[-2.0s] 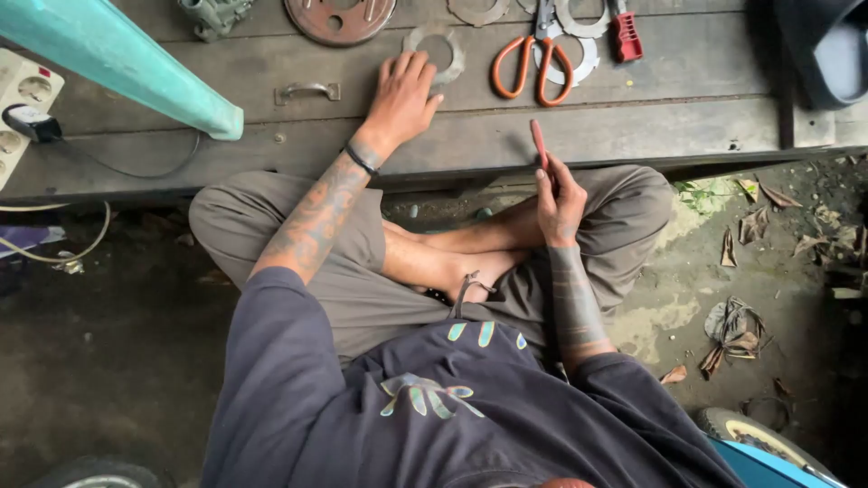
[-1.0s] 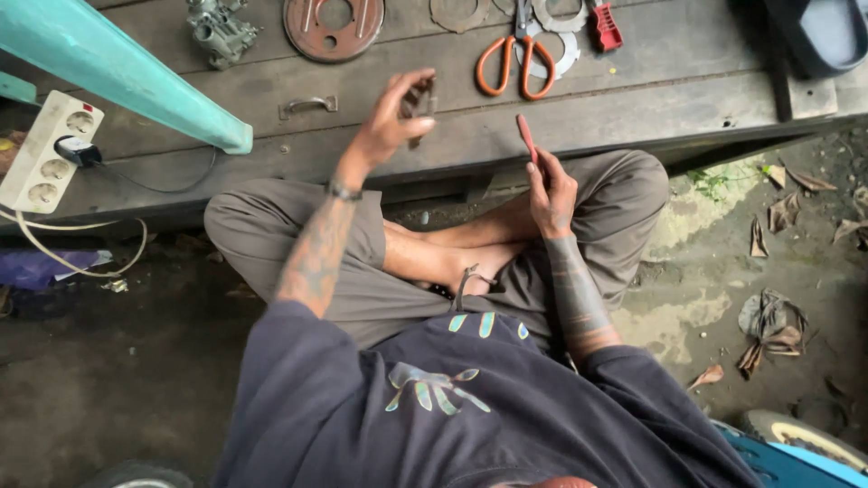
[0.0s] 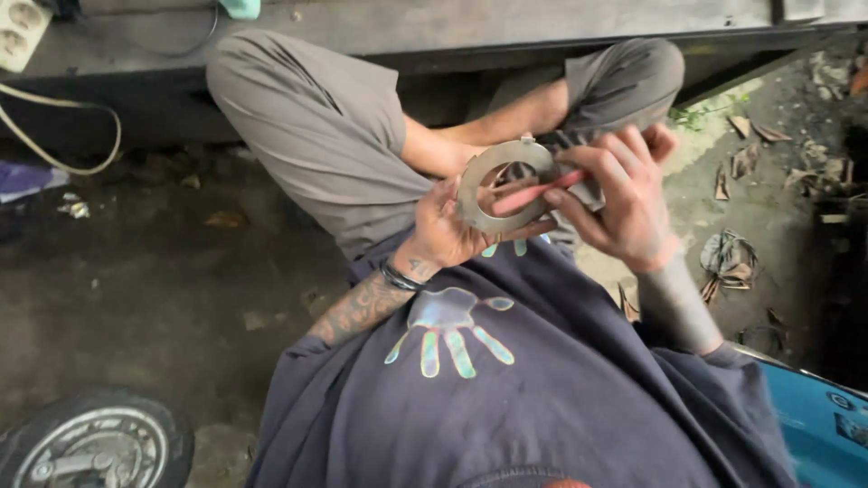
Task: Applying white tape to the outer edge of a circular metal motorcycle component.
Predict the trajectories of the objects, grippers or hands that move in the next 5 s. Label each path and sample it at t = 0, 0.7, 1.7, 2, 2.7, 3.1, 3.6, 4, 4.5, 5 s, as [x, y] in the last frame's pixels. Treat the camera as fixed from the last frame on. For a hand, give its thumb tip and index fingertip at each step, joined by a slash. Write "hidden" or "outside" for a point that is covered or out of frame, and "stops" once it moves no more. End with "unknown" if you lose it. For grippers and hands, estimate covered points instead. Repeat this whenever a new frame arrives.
notched metal clutch plate ring: [507, 187] [518, 203] [515, 187] [530, 175] [573, 172] [524, 160] [510, 100] [500, 102] [483, 92] [481, 74]
red-handled small brush: [542, 190] [546, 196] [542, 180] [554, 165] [586, 148] [543, 116] [531, 81] [521, 69] [521, 50] [503, 54]
left hand: [447, 182]/[513, 150] [470, 178]/[532, 166] [468, 160]/[534, 148] [473, 145]/[560, 127] [538, 132]/[623, 108] [482, 120]/[534, 119] [477, 75]/[538, 48] [461, 89]/[510, 68] [446, 68]/[496, 51] [438, 38]/[499, 46]
right hand: [537, 198]/[552, 154] [543, 201]/[570, 176] [543, 183]/[565, 164] [560, 165]/[584, 145] [597, 134]/[623, 134] [543, 107]/[568, 100] [531, 82]/[553, 71] [526, 60]/[542, 58] [524, 53]/[538, 46] [495, 53]/[516, 45]

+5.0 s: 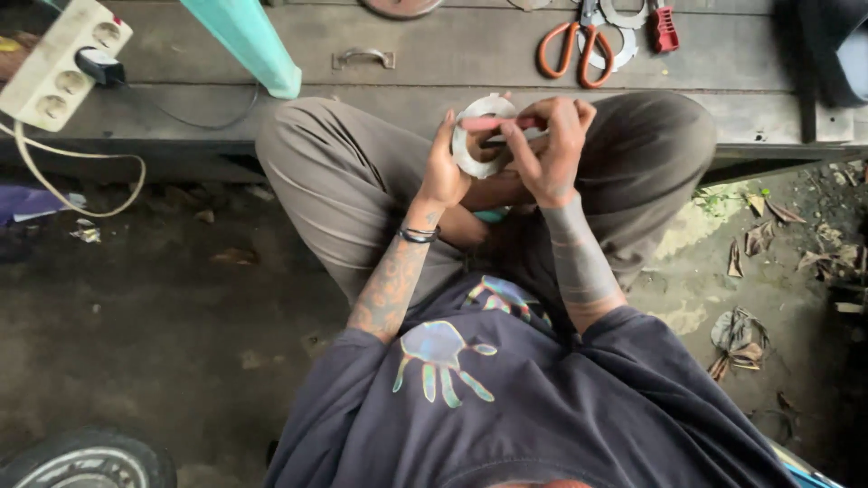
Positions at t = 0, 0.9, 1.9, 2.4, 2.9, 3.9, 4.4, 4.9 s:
notched metal clutch plate ring: [486, 137] [478, 136] [504, 140] [496, 135] [501, 104] [507, 84] [499, 90] [502, 93]
red-handled small brush: [505, 123] [507, 121] [544, 117] [544, 121] [558, 82] [537, 46] [504, 82] [522, 60]
left hand: [447, 105]/[502, 113] [444, 99]/[483, 108] [457, 110]/[512, 103] [448, 108]/[500, 99] [464, 80]/[521, 62] [466, 56]/[524, 41] [465, 68]/[517, 46] [461, 70]/[517, 44]
right hand: [497, 123]/[517, 116] [498, 120]/[520, 116] [541, 116]/[556, 110] [539, 122]/[553, 109] [563, 82]/[581, 77] [541, 49]/[555, 40] [504, 76]/[521, 69] [523, 59]/[539, 55]

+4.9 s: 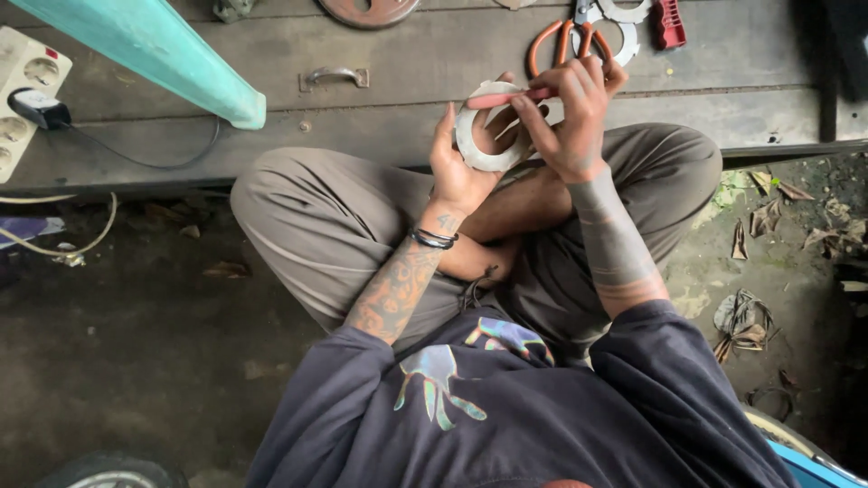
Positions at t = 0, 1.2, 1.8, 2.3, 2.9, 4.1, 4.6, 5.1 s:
notched metal clutch plate ring: [494, 126] [487, 131] [488, 131] [486, 132] [487, 133] [488, 186] [478, 174] [480, 171]
red-handled small brush: [513, 96] [507, 105] [515, 93] [490, 125] [513, 99] [494, 177] [501, 153] [502, 145]
left hand: [450, 105]/[508, 76] [454, 109]/[505, 86] [452, 110]/[502, 91] [452, 111]/[505, 86] [453, 111]/[505, 88] [457, 164]/[489, 154] [447, 160]/[495, 135] [447, 159]/[491, 135]
right hand: [513, 95]/[530, 91] [509, 103]/[526, 101] [517, 91]/[537, 81] [493, 118]/[508, 113] [516, 94]/[536, 97] [491, 171]/[508, 173] [503, 150]/[521, 147] [504, 141]/[524, 139]

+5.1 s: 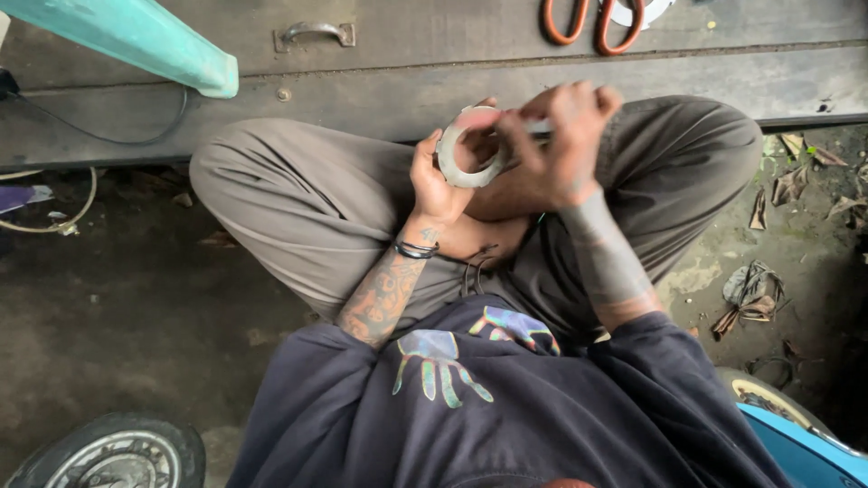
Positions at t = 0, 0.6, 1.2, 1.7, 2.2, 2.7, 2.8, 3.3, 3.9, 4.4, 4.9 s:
notched metal clutch plate ring: [475, 146] [474, 147] [477, 148] [476, 148] [471, 144] [455, 136] [449, 135] [437, 133] stops
red-handled small brush: [499, 119] [490, 130] [490, 132] [474, 156] [479, 153] [480, 150] [471, 161] [477, 156] [486, 156] [502, 132] [492, 141]
left hand: [438, 133]/[487, 104] [441, 129]/[486, 108] [444, 129]/[493, 106] [440, 121]/[495, 105] [435, 117]/[491, 100] [409, 126]/[462, 87] [398, 127]/[451, 84] [398, 142]/[424, 81] [391, 136]/[422, 83] [392, 133]/[427, 83] [394, 135]/[433, 84]
right hand: [501, 114]/[523, 113] [483, 125]/[510, 123] [487, 129]/[504, 128] [478, 156]/[494, 144] [479, 153]/[496, 142] [479, 151]/[497, 143] [473, 161]/[492, 152] [474, 155]/[497, 149] [483, 155]/[504, 148] [504, 129]/[525, 127] [496, 142]/[516, 138]

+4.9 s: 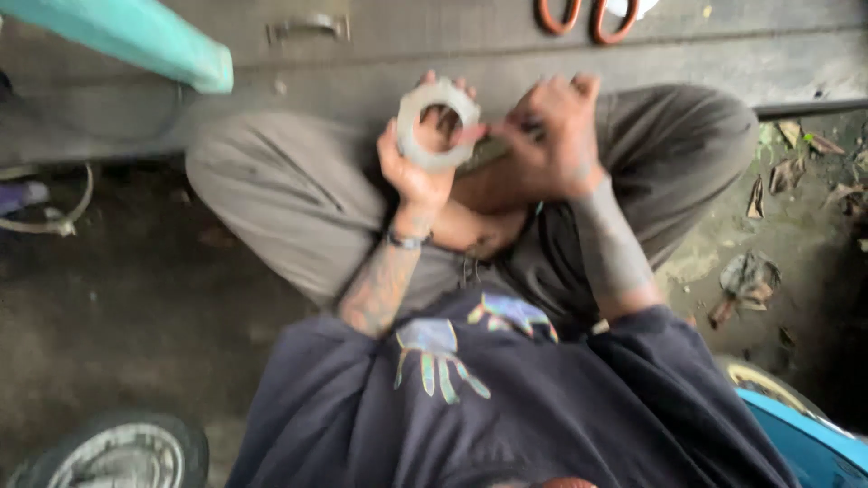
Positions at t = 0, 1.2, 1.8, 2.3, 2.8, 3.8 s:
notched metal clutch plate ring: [437, 125] [474, 246] [480, 219] [445, 158] [439, 152] [445, 147]
red-handled small brush: [491, 130] [490, 261] [569, 211] [539, 127] [508, 138] [469, 126]
left hand: [393, 126]/[432, 75] [438, 228]/[485, 204] [450, 193]/[495, 186] [409, 139]/[461, 113] [404, 140]/[451, 110] [412, 131]/[443, 114]
right hand: [494, 132]/[514, 127] [492, 213]/[495, 207] [584, 158]/[610, 185] [568, 122]/[557, 111] [511, 139]/[529, 130] [475, 126]/[489, 125]

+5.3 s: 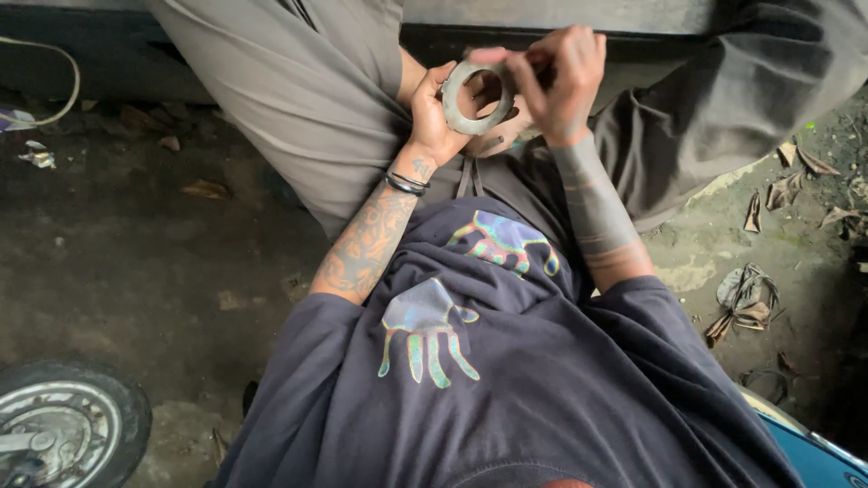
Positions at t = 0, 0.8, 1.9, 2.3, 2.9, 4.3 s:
notched metal clutch plate ring: [477, 95] [479, 95] [483, 118] [476, 146] stops
red-handled small brush: [505, 57] [495, 73] [511, 63] [493, 113] [482, 130] [503, 98]
left hand: [448, 68]/[484, 64] [452, 72]/[500, 55] [452, 91]/[505, 88] [440, 116]/[493, 109] [455, 109]/[506, 107] [455, 106]/[507, 112]
right hand: [511, 54]/[532, 58] [503, 72]/[521, 73] [516, 62]/[540, 59] [495, 106]/[524, 108] [483, 122]/[506, 120] [513, 95]/[531, 96]

